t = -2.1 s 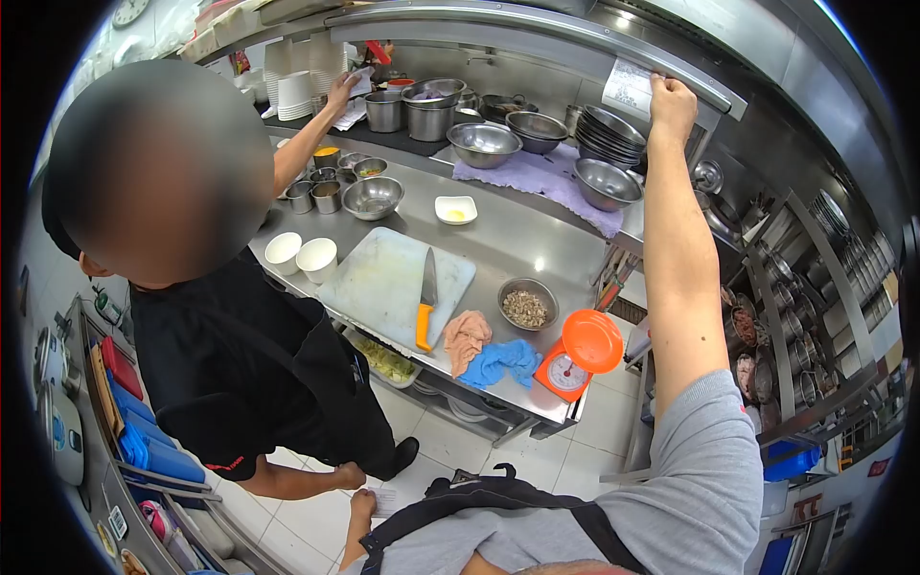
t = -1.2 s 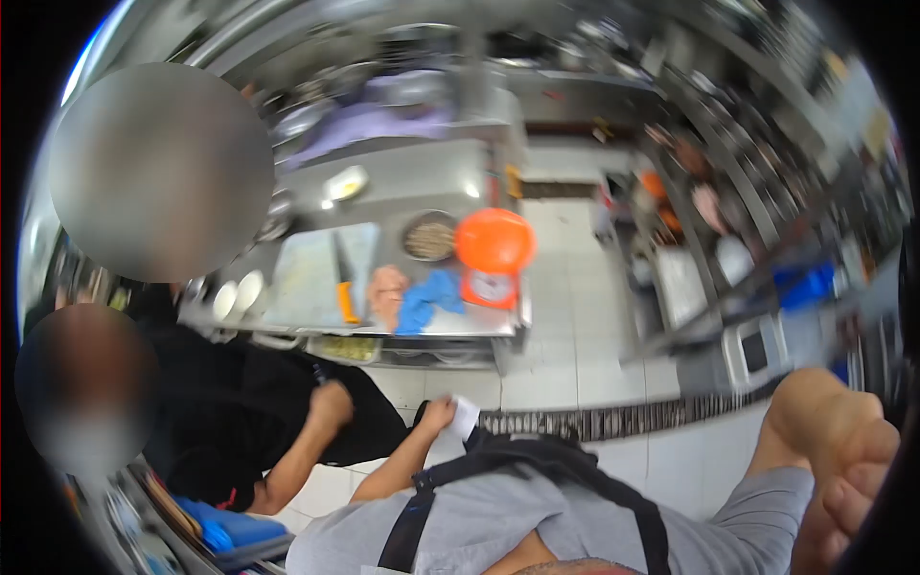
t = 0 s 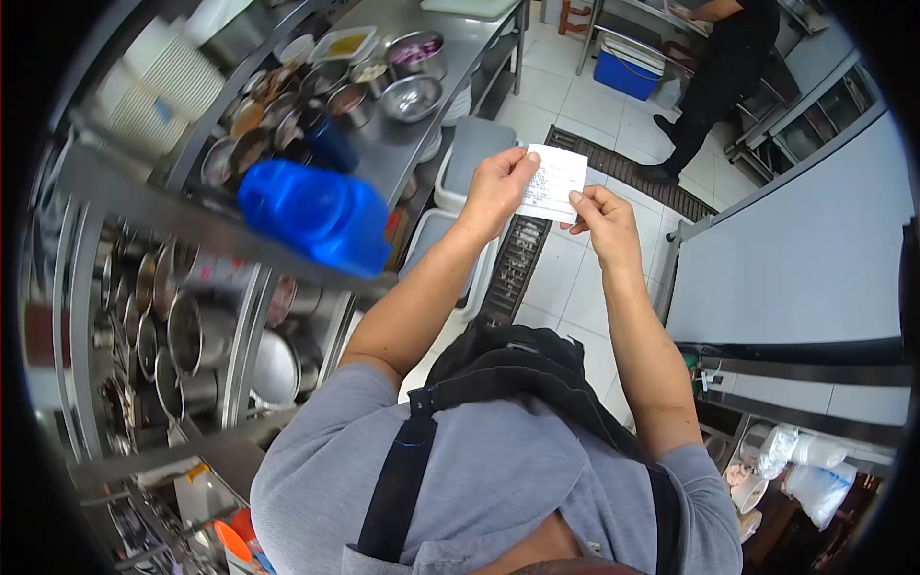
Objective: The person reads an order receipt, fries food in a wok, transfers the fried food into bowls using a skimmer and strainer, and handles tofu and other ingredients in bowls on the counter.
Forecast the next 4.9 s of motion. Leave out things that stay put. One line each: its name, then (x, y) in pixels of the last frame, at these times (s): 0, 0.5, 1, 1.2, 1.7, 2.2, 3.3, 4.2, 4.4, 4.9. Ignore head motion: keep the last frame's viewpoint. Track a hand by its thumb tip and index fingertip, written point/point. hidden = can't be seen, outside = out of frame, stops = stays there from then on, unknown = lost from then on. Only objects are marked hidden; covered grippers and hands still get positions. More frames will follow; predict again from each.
white paper order receipt: (552, 183) (604, 81) (481, 8) outside outside outside outside hidden hidden hidden
left hand: (536, 154)/(544, 157) (597, 82)/(595, 83) (479, 8)/(478, 8) outside outside outside outside (608, 228)/(580, 251) (579, 351)/(547, 362) (580, 434)/(587, 431)
right hand: (573, 190)/(568, 195) (618, 78)/(617, 84) (539, 16)/(537, 20) outside outside outside outside (492, 224)/(491, 229) (481, 241)/(480, 243) (339, 482)/(340, 480)

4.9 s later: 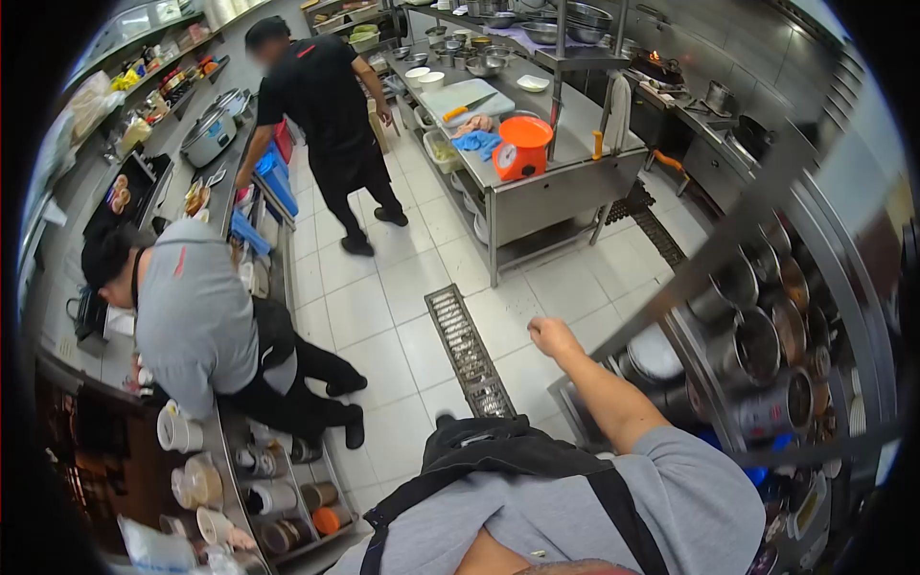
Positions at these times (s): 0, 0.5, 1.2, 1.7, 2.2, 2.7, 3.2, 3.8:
left hand: (398, 503)/(394, 504) (430, 257)/(428, 259) (630, 195)/(630, 197) (680, 141)/(680, 143) (625, 171)/(620, 174) (621, 148)/(620, 152) (588, 116)/(587, 118) (586, 99)/(585, 101)
right hand: (535, 328)/(535, 327) (591, 286)/(591, 286) (700, 204)/(698, 209) (712, 249)/(712, 254) (733, 196)/(733, 199) (686, 124)/(685, 126) (664, 69)/(664, 69) (676, 70)/(677, 69)

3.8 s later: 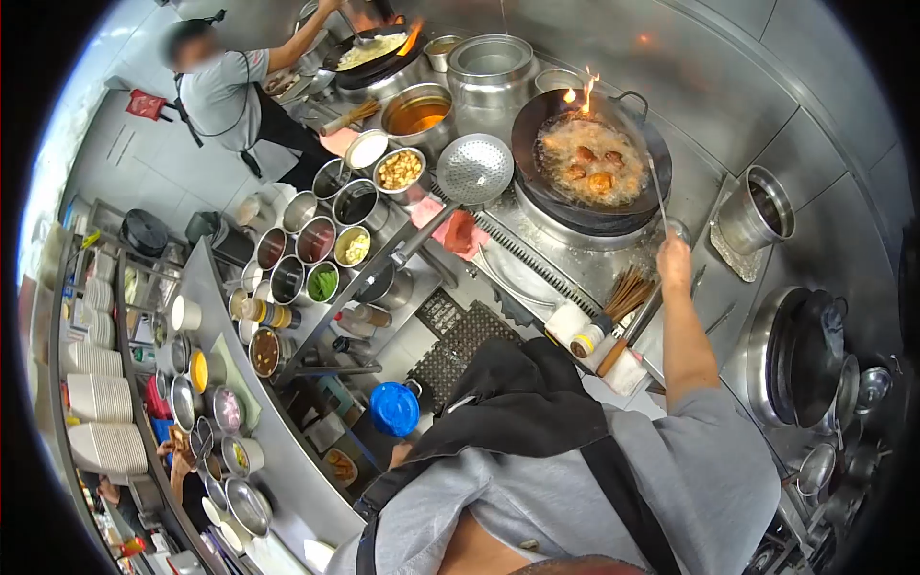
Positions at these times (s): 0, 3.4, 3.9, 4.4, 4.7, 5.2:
long-handled wire mesh skimmer: (615, 137) (606, 147) (616, 130) (638, 128) (602, 146) (610, 141)
right hand: (666, 241)/(666, 226) (653, 272)/(660, 253) (620, 221)/(621, 211) (647, 245)/(653, 225) (615, 289)/(619, 265) (627, 281)/(631, 259)

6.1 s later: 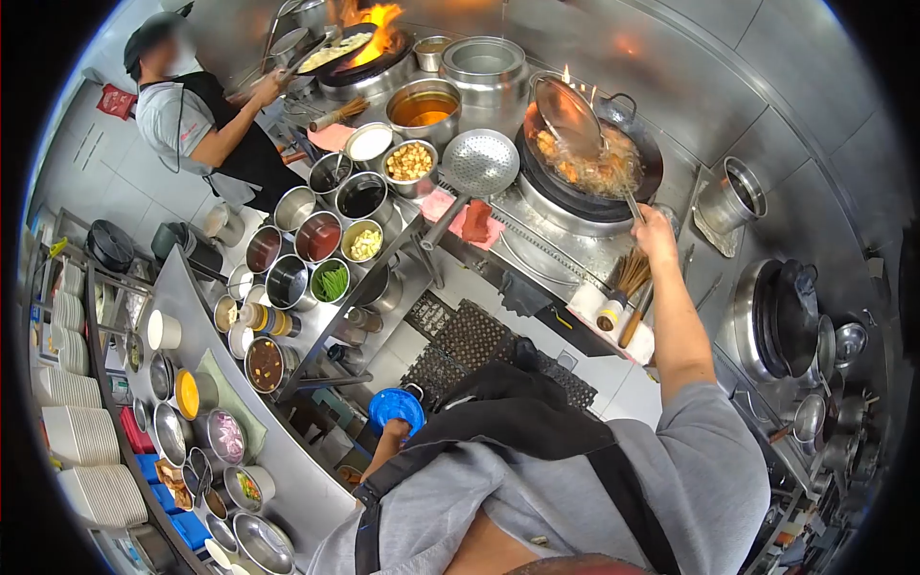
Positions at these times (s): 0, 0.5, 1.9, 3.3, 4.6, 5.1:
long-handled wire mesh skimmer: (572, 124) (583, 155) (627, 135) (619, 141) (634, 138) (613, 135)
right hand: (642, 212)/(634, 198) (652, 263)/(649, 244) (682, 204)/(679, 198) (670, 254)/(672, 236) (660, 256)/(668, 237) (657, 266)/(663, 247)

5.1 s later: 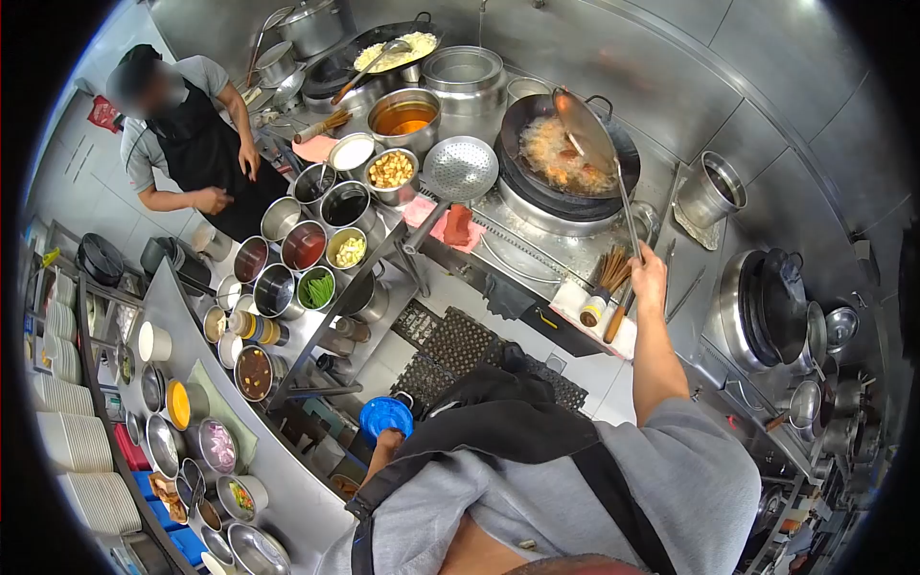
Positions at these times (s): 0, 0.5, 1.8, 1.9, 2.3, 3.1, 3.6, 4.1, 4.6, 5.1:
long-handled wire mesh skimmer: (588, 135) (583, 139) (577, 168) stops
left hand: (404, 426)/(403, 425) (403, 425)/(401, 425) (429, 477)/(426, 474) (430, 475)/(428, 473) (439, 494)/(433, 489) (536, 542)/(534, 539) outside outside stops
right hand: (636, 257)/(641, 238) (600, 210)/(606, 193) (547, 337)/(551, 330) (545, 343)/(550, 338) (502, 371)/(497, 363) (585, 407)/(586, 401) (520, 487)/(512, 482) (539, 448)/(536, 442) (541, 487)/(536, 481) (545, 479)/(540, 473)

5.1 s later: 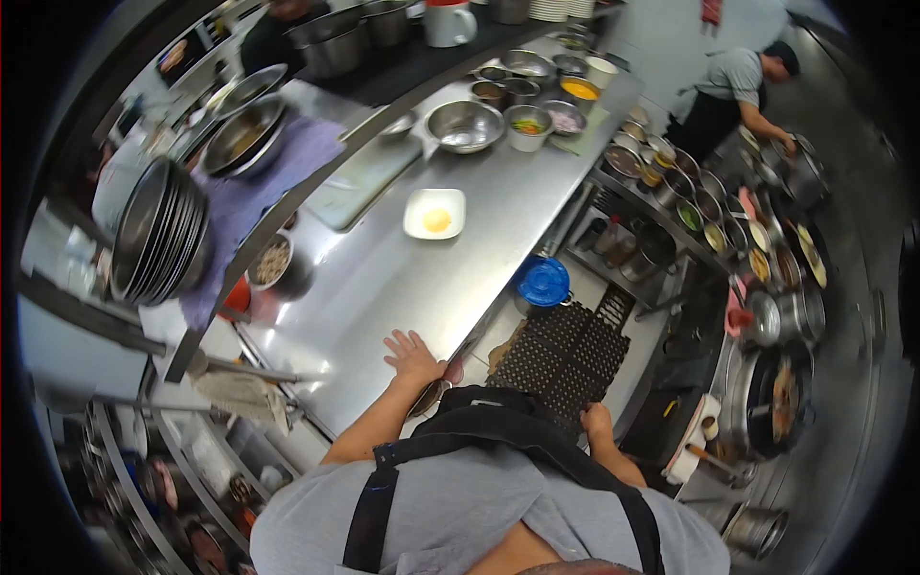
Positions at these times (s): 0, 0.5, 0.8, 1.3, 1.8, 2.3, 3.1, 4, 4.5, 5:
left hand: (445, 361)/(410, 330) (444, 363)/(410, 329) (444, 364)/(410, 330) (446, 360)/(408, 328) (443, 363)/(405, 332) (456, 401)/(428, 374) (452, 403)/(419, 378) (450, 407)/(426, 382) (427, 391)/(415, 360) (418, 386)/(418, 360)
right hand: (583, 410)/(585, 406) (583, 406)/(584, 402) (591, 420)/(590, 417) (578, 410)/(582, 406) (609, 407)/(609, 404) (618, 395)/(616, 392) (623, 414)/(624, 412) (601, 397)/(604, 396) (506, 348)/(507, 342) (553, 351)/(556, 349)

